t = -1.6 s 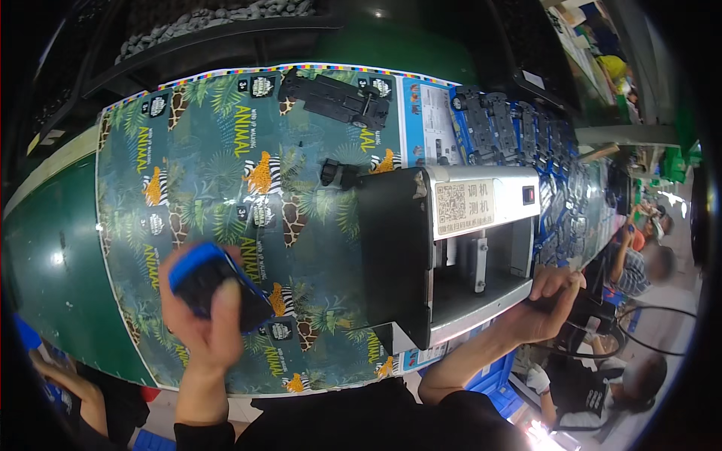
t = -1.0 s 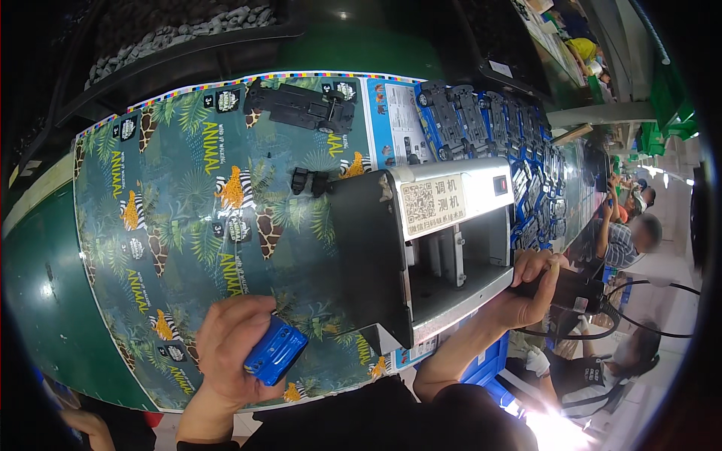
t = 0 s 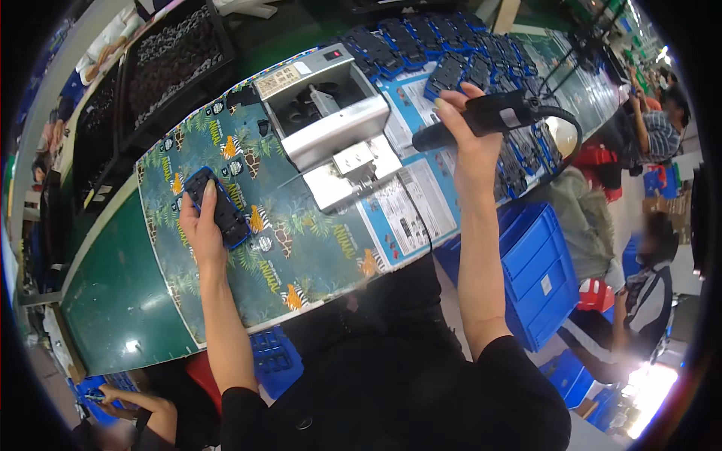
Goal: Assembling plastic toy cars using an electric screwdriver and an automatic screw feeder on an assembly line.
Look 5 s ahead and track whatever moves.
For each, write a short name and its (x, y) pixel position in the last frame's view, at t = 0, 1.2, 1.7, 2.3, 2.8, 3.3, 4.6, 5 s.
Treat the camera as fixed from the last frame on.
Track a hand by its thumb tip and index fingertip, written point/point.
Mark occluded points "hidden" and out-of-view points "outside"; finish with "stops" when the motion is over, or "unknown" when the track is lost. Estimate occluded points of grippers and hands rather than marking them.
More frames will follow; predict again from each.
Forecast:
black electric screwdriver: (479, 118) (478, 137) stops
thin metal tweezers: (292, 179) (356, 280) (382, 258) (379, 242) (373, 248) hidden (391, 249) (409, 260)
left hand: (209, 187)/(208, 179) (344, 288)/(334, 292) (383, 231)/(382, 235) (374, 203)/(382, 213) (366, 222)/(370, 216) (247, 209)/(255, 218) (318, 242)/(304, 237) (318, 243)/(306, 238)
right hand: (443, 106)/(462, 88) (381, 290)/(380, 267) (402, 282)/(399, 285) (394, 267)/(396, 265) (388, 251)/(375, 257) (364, 215)/(351, 222) (404, 265)/(397, 266) (421, 298)/(415, 297)

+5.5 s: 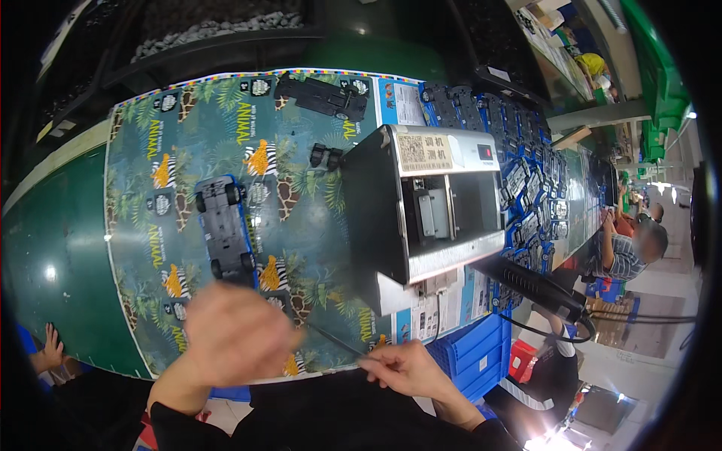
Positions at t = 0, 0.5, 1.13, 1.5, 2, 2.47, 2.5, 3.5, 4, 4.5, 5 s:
blue toy car with black chassis: (227, 235) (227, 235) (227, 235) (227, 235) (227, 235) (227, 235) (227, 235) (227, 235) (227, 235) (227, 235) (239, 300)
black electric screwdriver: (532, 288) (532, 288) (532, 288) (537, 278) (534, 310) (528, 305) (529, 305) (539, 306) (539, 309) (531, 303) (565, 365)
thin metal tweezers: (336, 342) (331, 307) (331, 307) (331, 307) (331, 307) (331, 307) (331, 307) (315, 276) (342, 284) (383, 295) (383, 295)
left hand: (296, 327)/(288, 324) (108, 226)/(100, 211) (189, 356)/(178, 351) (179, 355)/(176, 359) (164, 348)/(161, 339) (177, 330)/(166, 335) (177, 330)/(166, 335) (317, 318)/(332, 302) (415, 288)/(430, 287) (180, 188)/(163, 188) (239, 276)/(241, 260)
right hand: (363, 369)/(367, 370) (421, 337)/(427, 320) (538, 289)/(566, 272) (553, 265)/(581, 236) (555, 287)/(560, 275) (554, 285)/(554, 270) (554, 286)/(554, 272) (553, 292)/(551, 284) (551, 295)/(548, 291) (540, 292)/(544, 283) (590, 355)/(587, 349)

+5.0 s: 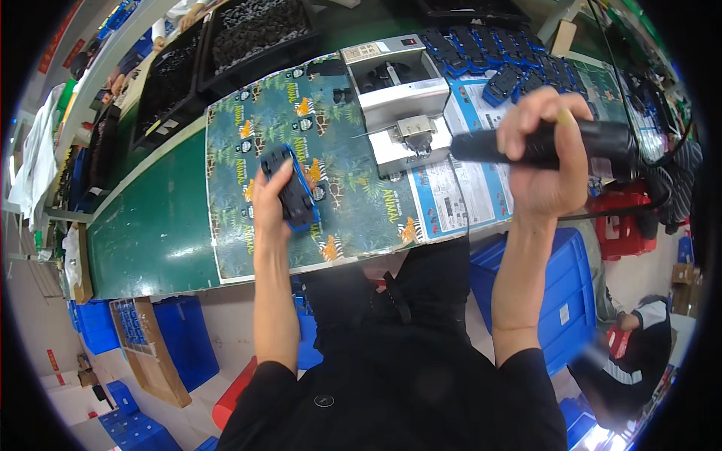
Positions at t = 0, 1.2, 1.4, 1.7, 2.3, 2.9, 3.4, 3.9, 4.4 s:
blue toy car with black chassis: (291, 188) (352, 218) (352, 218) (353, 221) (351, 220) (345, 210) (338, 210) (331, 212) (316, 215)
black electric screwdriver: (541, 147) (443, 180) (446, 184) (430, 194) (467, 203) (476, 112) (470, 206) (438, 222) (440, 228)
left hand: (289, 166)/(294, 162) (379, 192)/(379, 187) (382, 193)/(381, 185) (384, 199)/(379, 184) (372, 191)/(369, 179) (364, 204)/(346, 164) (369, 203)/(348, 163) (368, 204)/(353, 165) (364, 196)/(359, 172)
right hand: (559, 119)/(550, 115) (422, 165)/(412, 157) (404, 180)/(407, 171) (369, 201)/(392, 190) (448, 212)/(438, 195) (423, 86)/(436, 101) (469, 197)/(446, 194) (385, 242)/(403, 227) (399, 255)/(400, 228)

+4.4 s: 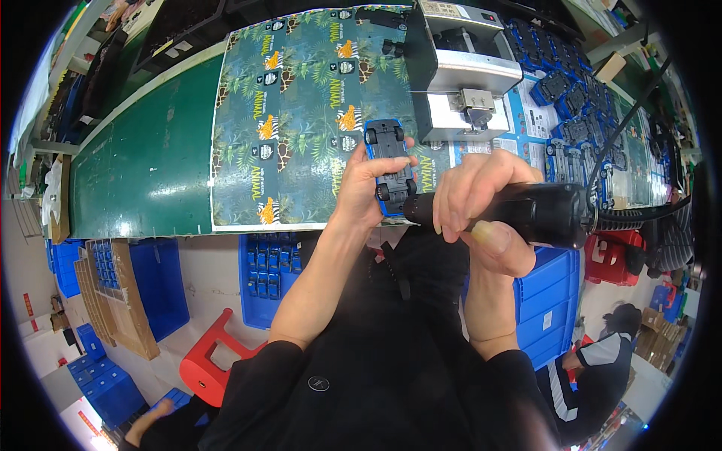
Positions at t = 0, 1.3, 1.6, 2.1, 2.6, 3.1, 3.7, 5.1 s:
blue toy car with black chassis: (390, 167) (67, 179) stops
blue toy car with black chassis: (557, 165) (557, 165) (558, 173) (455, 186) (405, 172) (414, 181) (414, 186) (393, 159)
black electric screwdriver: (502, 212) (593, 240) (618, 299) (638, 247) (568, 116) (560, 158) (518, 154) (547, 193)
left hand: (399, 157)/(394, 131) (464, 213)/(474, 191) (548, 166)/(533, 136) (423, 147)/(442, 148) (410, 153)/(407, 146) (430, 163)/(428, 152) (431, 169)/(429, 157) (405, 158)/(399, 129)
right hand: (480, 234)/(476, 203) (586, 233)/(590, 222) (608, 307)/(612, 285) (658, 273)/(652, 239) (530, 77)/(543, 85) (599, 149)/(578, 135) (504, 141)/(501, 136) (588, 184)/(555, 167)

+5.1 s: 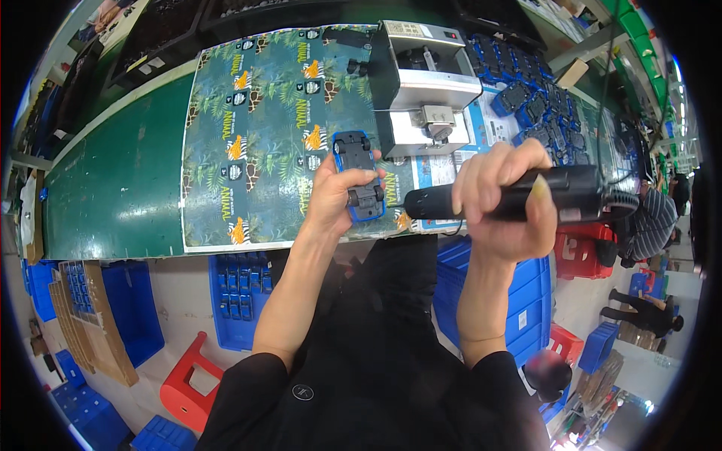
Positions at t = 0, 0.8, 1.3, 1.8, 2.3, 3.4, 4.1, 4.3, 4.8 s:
blue toy car with black chassis: (359, 176) (358, 177) (354, 177) (322, 177) (203, 311) (267, 311) hidden hidden hidden
black electric screwdriver: (505, 197) (460, 208) (469, 206) (501, 179) (523, 173) (538, 159) (566, 276) (582, 285) (580, 277)
left hand: (370, 175)/(364, 147) (368, 172)/(364, 151) (351, 151)/(360, 148) (297, 150)/(337, 144) (187, 296)/(200, 291) (293, 310)/(288, 311) (483, 219)/(487, 201) (529, 149)/(506, 128) (531, 146)/(510, 127)
right hand: (544, 185)/(512, 174) (447, 223)/(439, 199) (443, 218)/(433, 191) (479, 155)/(491, 151) (539, 148)/(530, 153) (558, 138)/(544, 134) (560, 287)/(565, 263) (568, 292)/(575, 273) (558, 277)/(565, 263)

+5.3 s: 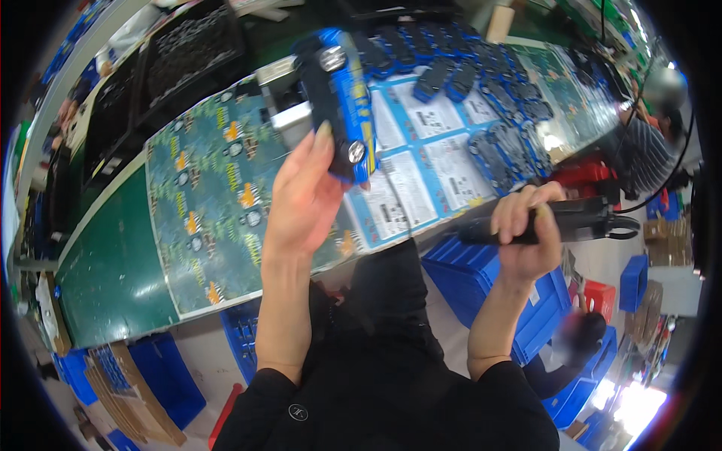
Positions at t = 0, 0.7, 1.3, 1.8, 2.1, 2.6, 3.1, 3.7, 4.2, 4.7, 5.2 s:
blue toy car with black chassis: (338, 107) (244, 210) (274, 212) (293, 216) (297, 219) (296, 221) (271, 212) (285, 213) (285, 213) (288, 210) (289, 208)
black electric screwdriver: (536, 223) (408, 112) (372, 102) (336, 172) (322, 172) (326, 190) (418, 149) (403, 142) (369, 106) (356, 214) (343, 241)
left hand: (314, 135)/(348, 117) (243, 194)/(261, 190) (271, 193)/(283, 192) (305, 199)/(301, 185) (312, 206)/(305, 188) (314, 208)/(307, 190) (276, 200)/(271, 179) (298, 208)/(289, 184) (299, 207)/(290, 183) (301, 203)/(289, 179) (302, 201)/(295, 178)
right hand: (543, 210)/(537, 204) (387, 75)/(394, 73) (319, 98)/(341, 96) (338, 140)/(337, 131) (295, 149)/(314, 142) (295, 170)/(310, 170) (413, 111)/(423, 99) (358, 124)/(377, 120) (317, 100)/(337, 96) (332, 196)/(338, 197) (297, 247)/(322, 234)

